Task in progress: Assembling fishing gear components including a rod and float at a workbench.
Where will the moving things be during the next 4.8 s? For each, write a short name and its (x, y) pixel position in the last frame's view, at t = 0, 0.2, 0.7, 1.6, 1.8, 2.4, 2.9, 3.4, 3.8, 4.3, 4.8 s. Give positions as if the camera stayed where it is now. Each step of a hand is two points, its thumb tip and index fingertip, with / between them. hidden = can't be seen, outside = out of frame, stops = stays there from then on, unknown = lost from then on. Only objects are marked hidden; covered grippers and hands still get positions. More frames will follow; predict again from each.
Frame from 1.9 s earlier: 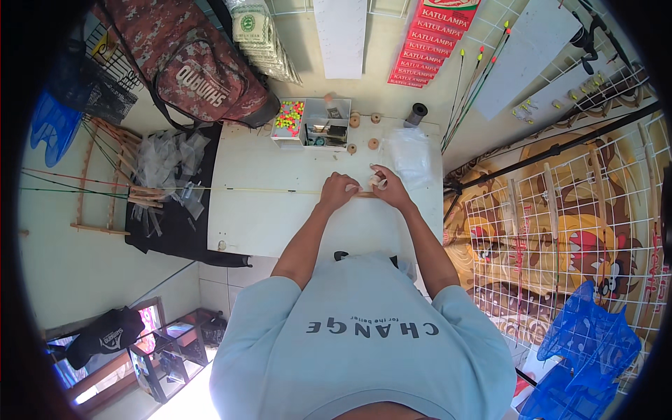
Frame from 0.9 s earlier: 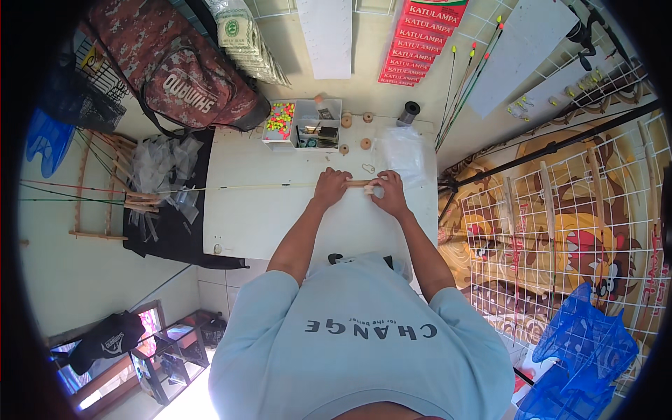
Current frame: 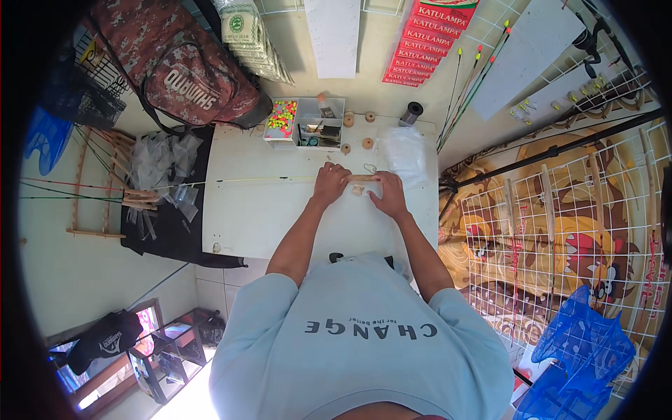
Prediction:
small round wooden spool: (358, 190) (358, 190) (373, 188) (356, 180) (356, 180) (371, 173) (369, 174) (363, 177) (364, 177) (362, 184) (367, 185)
right hand: (371, 191)/(374, 173) (374, 185)/(374, 171) (370, 184)/(373, 184) (358, 190)/(362, 175) (358, 188)/(360, 175) (369, 178)/(369, 165) (367, 183)/(364, 166) (360, 186)/(360, 172) (360, 187)/(358, 170) (364, 187)/(362, 173) (367, 193)/(363, 181)

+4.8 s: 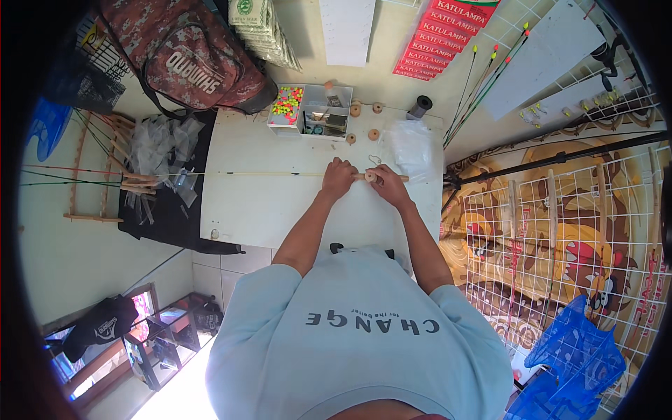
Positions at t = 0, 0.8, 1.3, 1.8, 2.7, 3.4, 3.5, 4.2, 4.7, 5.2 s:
yellow fishing rod with wooden handle: (295, 174) (291, 167) (291, 164) (289, 166) (293, 162) (294, 146) (295, 147) (294, 154) stops
small round wooden spool: (371, 176) (370, 175) (371, 171) (369, 169) (373, 173) (374, 171) (375, 172) (377, 171) (378, 165) (381, 163)
left hand: (352, 181)/(355, 173) (358, 175)/(359, 165) (366, 174)/(362, 161) (366, 174)/(365, 161) (354, 172)/(358, 165) (354, 166)/(357, 159) (354, 167)/(357, 160) (355, 171)/(357, 164) stops
right hand: (370, 185)/(367, 172) (371, 181)/(372, 170) (371, 178)/(371, 169) (370, 175)/(376, 155) (378, 177)/(376, 167) (375, 180)/(373, 166) (376, 179)/(374, 165) (374, 179)/(372, 164) (374, 170)/(374, 158) (376, 169)/(377, 156)

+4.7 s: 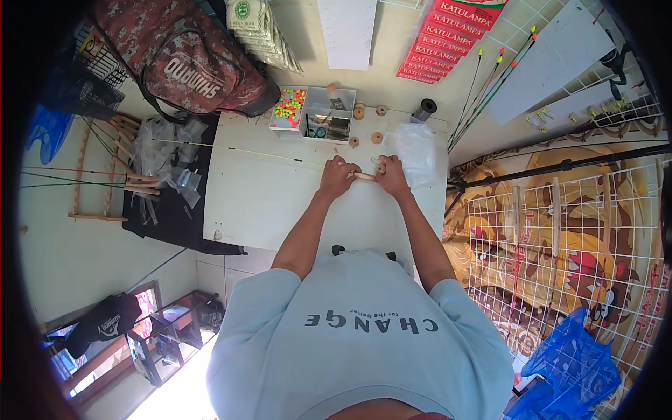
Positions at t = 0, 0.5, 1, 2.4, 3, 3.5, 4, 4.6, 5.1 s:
small round wooden spool: (381, 168) (384, 166) (379, 166) (377, 171) (371, 172) stops

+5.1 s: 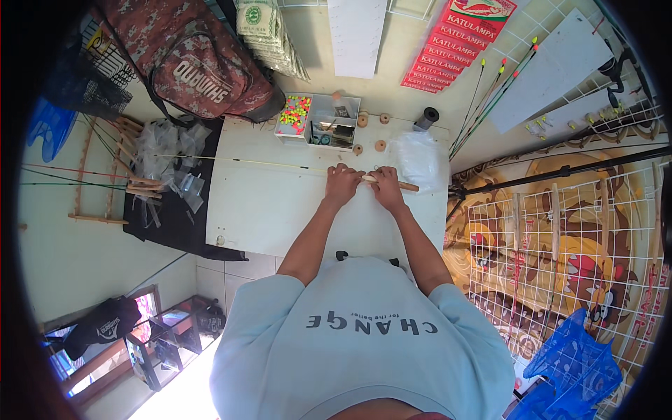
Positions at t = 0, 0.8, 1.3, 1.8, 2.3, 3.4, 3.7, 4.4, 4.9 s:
left hand: (358, 181)/(363, 176) (358, 181)/(359, 177) (354, 181)/(354, 177) (357, 183)/(356, 171) (355, 185)/(354, 175) (367, 177)/(369, 173) (373, 168)/(376, 166) (373, 170)/(374, 156) (364, 178)/(365, 173)
right hand: (371, 186)/(370, 175) (372, 186)/(372, 174) (374, 188)/(372, 175) (372, 189)/(372, 173) (373, 190)/(376, 176) (386, 175)/(383, 169) (385, 176)/(384, 172) (381, 170)/(381, 167) (386, 184)/(381, 175)

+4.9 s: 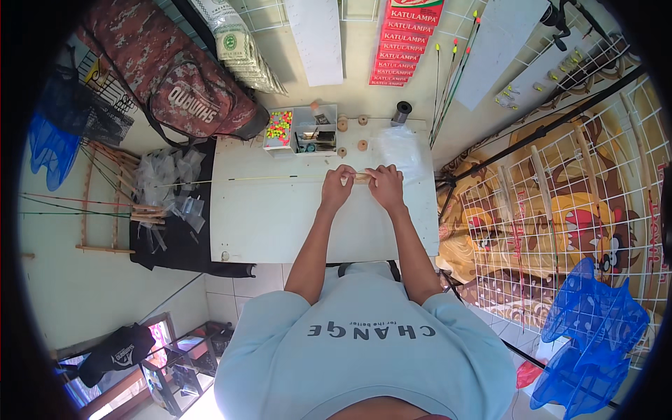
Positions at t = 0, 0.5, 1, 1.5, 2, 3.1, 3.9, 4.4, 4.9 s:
yellow fishing rod with wooden handle: (293, 175) (293, 177) (294, 180) (292, 182) (290, 183) (287, 188) (287, 196) stops
small round wooden spool: (361, 176) (359, 177) (362, 181) (358, 183) (355, 185) (355, 186) (353, 194) stops
left hand: (351, 178)/(351, 173) (357, 186)/(357, 181) (355, 185)/(357, 179) (358, 190)/(358, 177) (355, 190)/(356, 179) (350, 192)/(354, 182) (350, 199)/(351, 192) (350, 193)/(350, 188) (347, 191)/(344, 183)
right hand: (373, 180)/(366, 173) (366, 184)/(369, 167) (365, 190)/(363, 170) (362, 192)/(359, 176) (358, 192)/(358, 175) (366, 198)/(357, 176) (360, 209)/(355, 185) stops

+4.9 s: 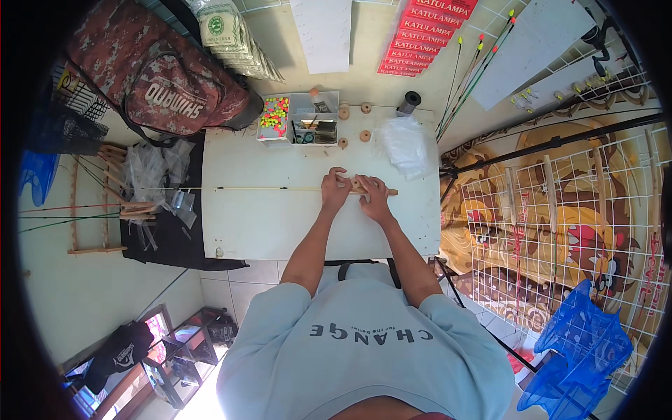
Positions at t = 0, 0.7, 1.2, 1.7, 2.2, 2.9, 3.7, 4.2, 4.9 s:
yellow fishing rod with wooden handle: (284, 188) (285, 189) (286, 190) (288, 189) (288, 184) (314, 139) (328, 129) (349, 119) (369, 112)
small round wooden spool: (356, 184) (356, 184) (357, 185) (358, 186) (364, 182) (353, 183) (356, 169) (352, 157) (366, 141)
left hand: (348, 181)/(345, 173) (347, 184)/(347, 179) (351, 187)/(349, 183) (344, 199)/(342, 191) (348, 202)/(345, 195) (351, 194)/(348, 186) (350, 172)/(349, 168) (350, 162)/(351, 155) (360, 150)/(360, 143)
right hand: (362, 201)/(356, 176) (360, 194)/(361, 180) (362, 192)/(360, 180) (367, 199)/(365, 189) (374, 195)/(373, 186) (356, 198)/(360, 187) (355, 182)/(365, 172) (353, 172)/(357, 162) (362, 158)/(364, 148)

